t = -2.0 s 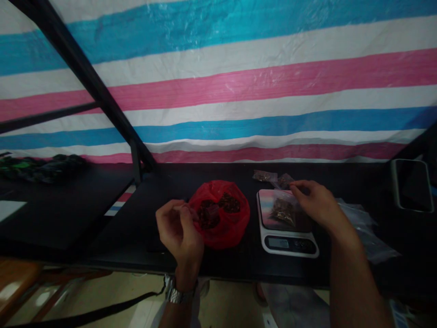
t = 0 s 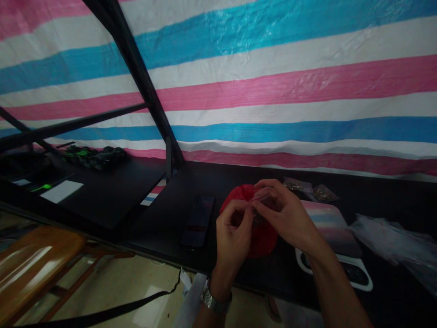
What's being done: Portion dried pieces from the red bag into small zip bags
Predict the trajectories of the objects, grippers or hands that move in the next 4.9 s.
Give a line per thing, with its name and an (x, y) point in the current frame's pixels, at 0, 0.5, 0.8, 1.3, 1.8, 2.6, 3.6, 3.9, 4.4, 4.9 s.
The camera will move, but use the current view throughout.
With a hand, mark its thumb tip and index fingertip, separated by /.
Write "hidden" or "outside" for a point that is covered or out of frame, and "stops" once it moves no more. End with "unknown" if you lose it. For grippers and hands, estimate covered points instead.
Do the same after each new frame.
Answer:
small clear zip bag: (258, 211) (291, 185) (286, 192) stops
small clear zip bag: hidden hidden hidden (376, 232) (283, 227) (206, 238) (247, 260) (235, 251) (229, 243) (225, 235)
small clear scoop cup: (240, 218) (240, 218) (240, 218) (240, 218) (240, 218) (240, 218) (267, 230) (260, 241) (251, 232) (248, 219)
left hand: (254, 203)/(254, 212) (232, 203)/(237, 201) (225, 206)/(233, 208) (231, 213)/(239, 215) (292, 246)/(268, 221) (209, 234)/(193, 219) (252, 259)/(239, 236) (247, 245)/(231, 233) (237, 247)/(226, 228) (236, 238)/(223, 221)
right hand: (252, 202)/(253, 187) (302, 176)/(308, 172) (362, 212)/(363, 212) (384, 230)/(380, 223) (296, 250)/(284, 240) (250, 210)/(251, 215) (279, 238)/(263, 236) (265, 255)/(255, 250) (253, 228)/(252, 223) (242, 220)/(241, 221)

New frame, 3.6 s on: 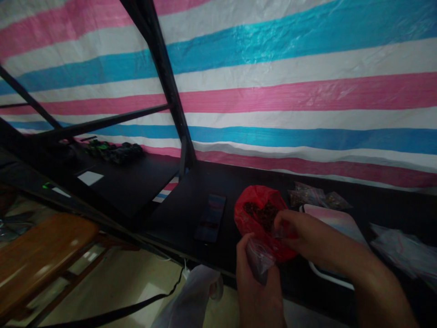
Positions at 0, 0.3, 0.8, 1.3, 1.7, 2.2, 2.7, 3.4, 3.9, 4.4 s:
small clear zip bag: (259, 258) (247, 248) (242, 240) (239, 231) (236, 228) (253, 213) (255, 214) (256, 212) (239, 224) (232, 220)
red plastic bag of dried pieces: (262, 219) (262, 219) (262, 219) (262, 219) (262, 219) (262, 219) (262, 219) (262, 219) (260, 227) (261, 229)
small clear scoop cup: (279, 231) (273, 241) (263, 232) (260, 219) (263, 223) (271, 223) (265, 205) (272, 198) (257, 206) hidden
left hand: (264, 258)/(251, 234) (259, 244)/(244, 231) (250, 245)/(239, 225) (250, 236)/(237, 219) (246, 218)/(230, 212) (266, 214)/(254, 201) (264, 216)/(254, 201) (265, 211)/(256, 200) (248, 212)/(242, 217) (242, 210)/(237, 212)
right hand: (292, 240)/(276, 236) (278, 254)/(268, 248) (264, 229)/(264, 223) (254, 219)/(253, 220) (264, 219)/(262, 223) (276, 221)/(274, 224) (264, 211)/(261, 203) (274, 206)/(271, 194) (256, 208)/(252, 207) (254, 215)/(253, 219)

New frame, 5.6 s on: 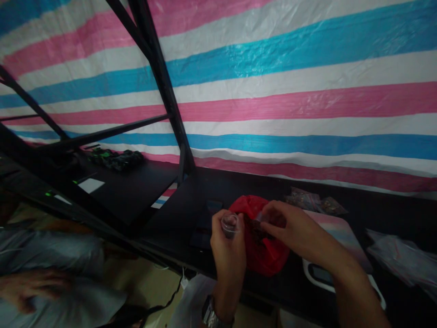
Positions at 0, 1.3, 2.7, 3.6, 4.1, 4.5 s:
small clear zip bag: (230, 225) (224, 225) (229, 232) (290, 299) (274, 270) (265, 270)
small clear scoop cup: (260, 220) hidden (257, 228) (264, 218) (278, 232) (277, 230)
left hand: (239, 215)/(232, 217) (235, 211)/(228, 218) (240, 222)/(227, 224) (289, 283)/(280, 281) (275, 262)/(270, 264) (271, 256)/(262, 259)
right hand: (259, 221)/(258, 219) (248, 215)/(246, 217) (262, 229)/(257, 226) (266, 220)/(258, 218) (280, 242)/(271, 239) (273, 237)/(271, 233)

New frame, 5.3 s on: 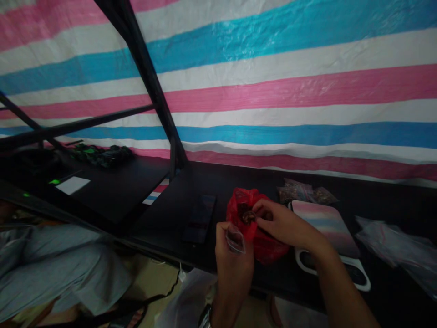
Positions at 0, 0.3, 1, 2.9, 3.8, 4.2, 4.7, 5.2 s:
small clear zip bag: (235, 241) (242, 234) (242, 229) (254, 225) (235, 231) (237, 231) (237, 228) (241, 222)
red plastic bag of dried pieces: (256, 227) (256, 227) (256, 227) (253, 209) (255, 220) stops
small clear scoop cup: (249, 217) (254, 211) (246, 217) hidden (262, 211) (251, 219) (260, 211) hidden
left hand: (250, 231)/(237, 235) (254, 227)/(244, 225) (252, 225)/(242, 214) (263, 214)/(249, 208) (237, 226)/(231, 216) (241, 225)/(238, 218) (247, 220)/(238, 216) (256, 224)/(234, 206)
right hand: (255, 220)/(252, 217) (259, 211)/(254, 207) (257, 224)/(245, 220) (264, 223)/(256, 220) (262, 214)/(258, 210) (255, 216)/(252, 217) (262, 209)/(259, 210) (251, 229)/(248, 230)

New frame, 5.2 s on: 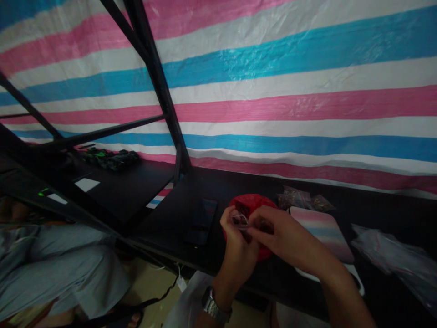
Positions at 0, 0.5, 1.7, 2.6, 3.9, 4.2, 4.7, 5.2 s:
small clear zip bag: (242, 224) (276, 210) (262, 236) (259, 234) (256, 221) (267, 230) (287, 241) (279, 236)
left hand: (255, 227)/(235, 209) (242, 237)/(230, 221) unknown
right hand: (250, 231)/(248, 232) (286, 199)/(285, 205) (256, 214)/(254, 218) (253, 214)/(253, 220) (263, 213)/(264, 218) (275, 218)/(273, 228) (290, 227)/(289, 234) (278, 224)/(278, 230)

